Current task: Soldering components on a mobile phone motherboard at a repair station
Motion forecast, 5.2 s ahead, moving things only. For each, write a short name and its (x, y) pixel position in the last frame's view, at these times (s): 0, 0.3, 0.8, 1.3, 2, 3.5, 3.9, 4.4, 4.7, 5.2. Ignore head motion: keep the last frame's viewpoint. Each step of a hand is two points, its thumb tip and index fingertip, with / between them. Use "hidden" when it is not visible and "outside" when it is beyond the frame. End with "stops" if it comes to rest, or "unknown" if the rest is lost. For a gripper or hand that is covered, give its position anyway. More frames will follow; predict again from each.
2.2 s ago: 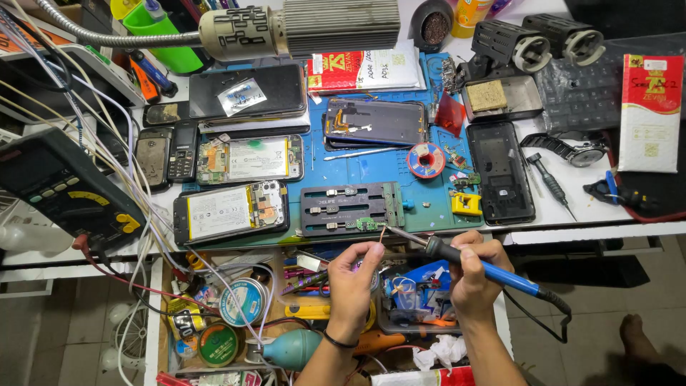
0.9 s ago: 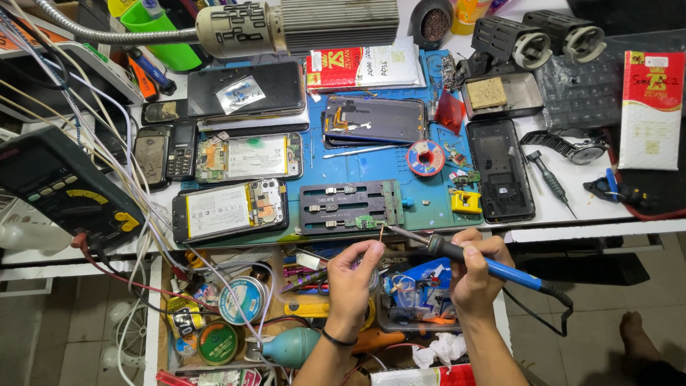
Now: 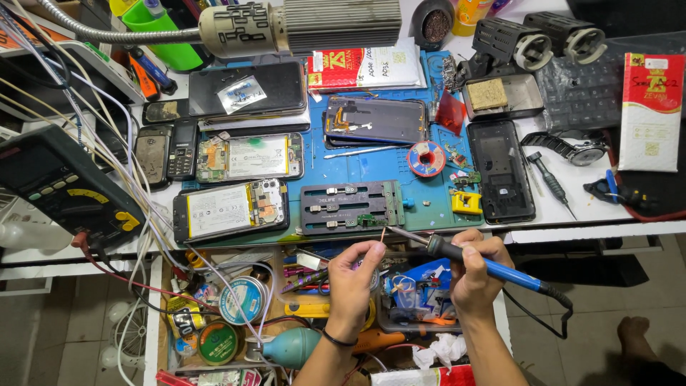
blue and black soldering iron: (485, 265) (485, 265) (505, 260) (571, 220) (570, 72) (558, 72) stops
small round spool of desoldering wick: (374, 279) (375, 280) (372, 285) (356, 289) hidden (318, 293) (318, 293) (318, 293) (318, 293) hidden
left hand: (380, 247)/(384, 245) (382, 248)/(386, 245) (372, 250)/(377, 251) (381, 269)/(379, 271) (399, 291)/(399, 285) (355, 235)/(360, 215) (359, 230)/(366, 212) (369, 231)/(370, 215) (364, 234)/(366, 217) (361, 234)/(365, 220)
right hand: (467, 249)/(470, 259) (469, 249)/(470, 260) (498, 243)/(497, 248) (570, 211)/(571, 209) (560, 60)/(567, 67) (411, 211)/(410, 191) (411, 211)/(409, 197) stops

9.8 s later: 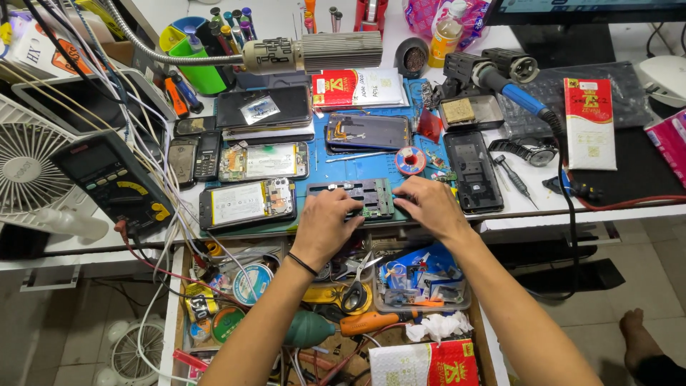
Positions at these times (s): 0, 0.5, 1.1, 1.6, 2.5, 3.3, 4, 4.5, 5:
left hand: (360, 220)/(362, 209) (359, 220)/(362, 209) (359, 220)/(362, 209) (358, 221)/(361, 209) (358, 220)/(361, 210) (359, 223)/(359, 204) outside outside (397, 236)/(408, 234)
right hand: (394, 202)/(394, 197) (396, 202)/(394, 197) (398, 203)/(395, 194) (397, 204)/(392, 187) (396, 200)/(399, 200) (398, 202)/(393, 194) (476, 129)/(491, 136) (487, 117)/(508, 120) (465, 184)/(476, 175)

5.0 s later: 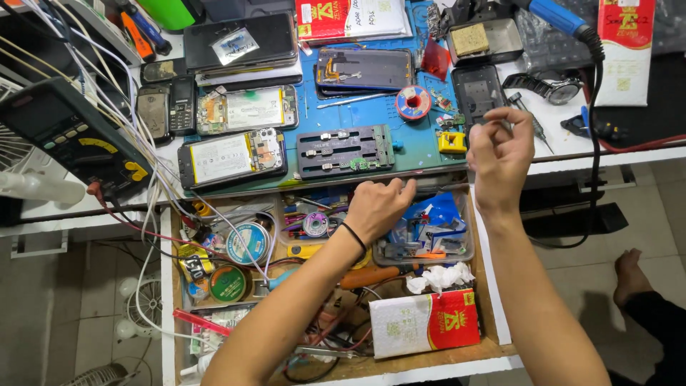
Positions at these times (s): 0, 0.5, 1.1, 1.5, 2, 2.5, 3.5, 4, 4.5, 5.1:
blue and black soldering iron: (536, 4) (536, 4) (536, 4) (547, 7) (598, 130) (516, 191) (472, 187) stops
small round spool of desoldering wick: (315, 224) (315, 224) (315, 224) (315, 224) hidden hidden hidden hidden (343, 205) (345, 198)
left hand: (399, 189)/(410, 186) (402, 190)/(405, 191) (401, 161)/(401, 176) (394, 156)/(397, 164) (369, 166)/(368, 141) (319, 241)/(322, 212) (362, 184)/(362, 175) (358, 185)/(357, 178) (357, 182)/(361, 190) (359, 177)/(361, 179)
right hand: (477, 128)/(490, 116) (483, 139)/(492, 129) (520, 73)/(561, 40) outside/(553, 2) (613, 151)/(575, 125) (518, 177)/(509, 156) (452, 173)/(454, 172) (454, 177)/(458, 185) stops

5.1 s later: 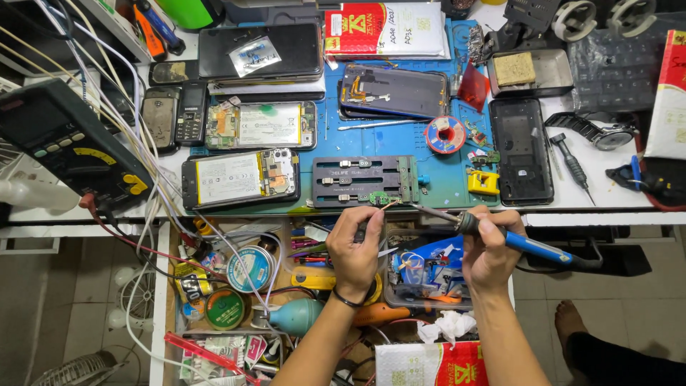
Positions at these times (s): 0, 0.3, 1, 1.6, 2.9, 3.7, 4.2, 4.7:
blue and black soldering iron: (506, 236) (501, 236) (498, 235) (491, 236) (489, 237) (491, 232) (500, 226) (500, 233)
right hand: (483, 218)/(484, 225) (479, 219)/(484, 226) (478, 216)/(480, 222) (469, 218)/(473, 224) (468, 220)/(470, 224) (471, 213)/(473, 219) (478, 208)/(484, 211) (477, 212)/(483, 220)

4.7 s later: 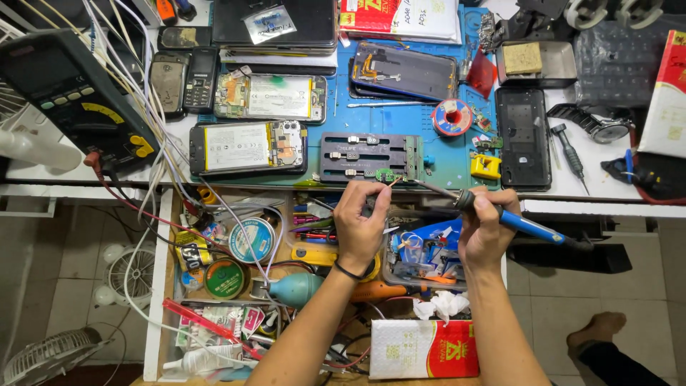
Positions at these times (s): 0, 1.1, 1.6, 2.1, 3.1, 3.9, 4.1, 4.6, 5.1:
right hand: (479, 196)/(485, 203) (466, 198)/(470, 203) stops

